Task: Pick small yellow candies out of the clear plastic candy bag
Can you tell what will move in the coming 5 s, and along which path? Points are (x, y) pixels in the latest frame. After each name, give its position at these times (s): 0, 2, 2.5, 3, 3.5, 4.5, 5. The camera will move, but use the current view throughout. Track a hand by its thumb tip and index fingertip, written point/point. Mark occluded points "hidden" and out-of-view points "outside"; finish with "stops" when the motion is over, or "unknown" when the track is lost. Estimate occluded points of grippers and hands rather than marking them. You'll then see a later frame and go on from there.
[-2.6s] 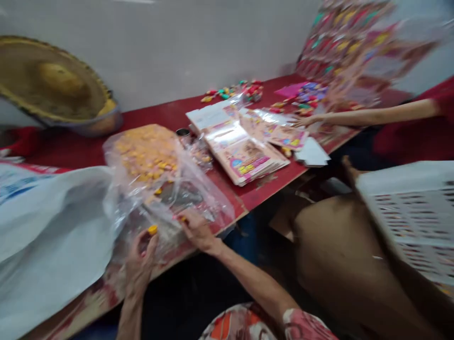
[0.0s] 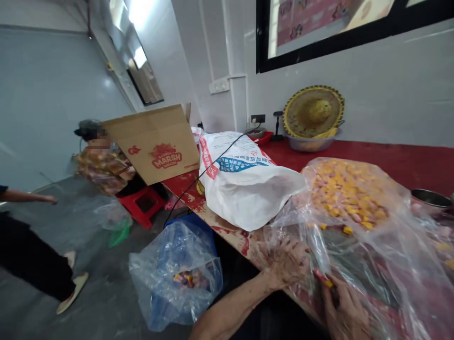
left hand: (307, 260)/(312, 256) (309, 271)/(312, 259) (308, 265)/(309, 256) (304, 262)/(302, 256) (302, 258)/(301, 254) (312, 262)/(302, 252) (313, 269)/(306, 252)

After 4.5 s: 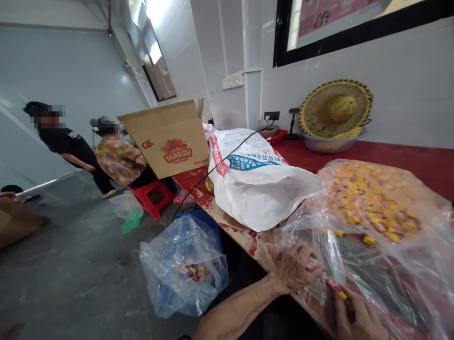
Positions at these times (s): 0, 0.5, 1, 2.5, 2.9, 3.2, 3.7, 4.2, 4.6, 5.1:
left hand: (323, 271)/(313, 259) (325, 278)/(317, 260) (328, 278)/(323, 261) (331, 279)/(323, 257) (329, 278)/(321, 257) (326, 275)/(320, 257) (316, 269)/(314, 258) (315, 267)/(314, 258) (307, 260)/(307, 250) (320, 277)/(326, 265)

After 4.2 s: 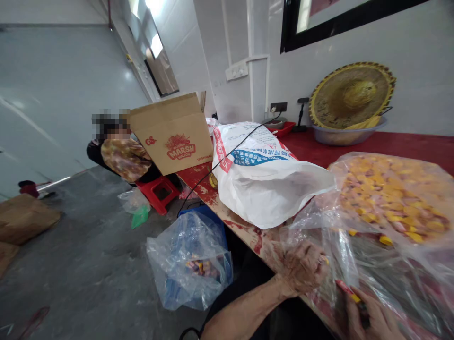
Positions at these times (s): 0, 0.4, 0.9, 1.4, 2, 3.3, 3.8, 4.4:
left hand: (325, 266)/(324, 257) (316, 259)/(316, 249) (330, 277)/(337, 265) (323, 265)/(326, 251) (331, 277)/(327, 265) (326, 271)/(333, 259) (324, 268)/(326, 255) (323, 265)/(323, 254)

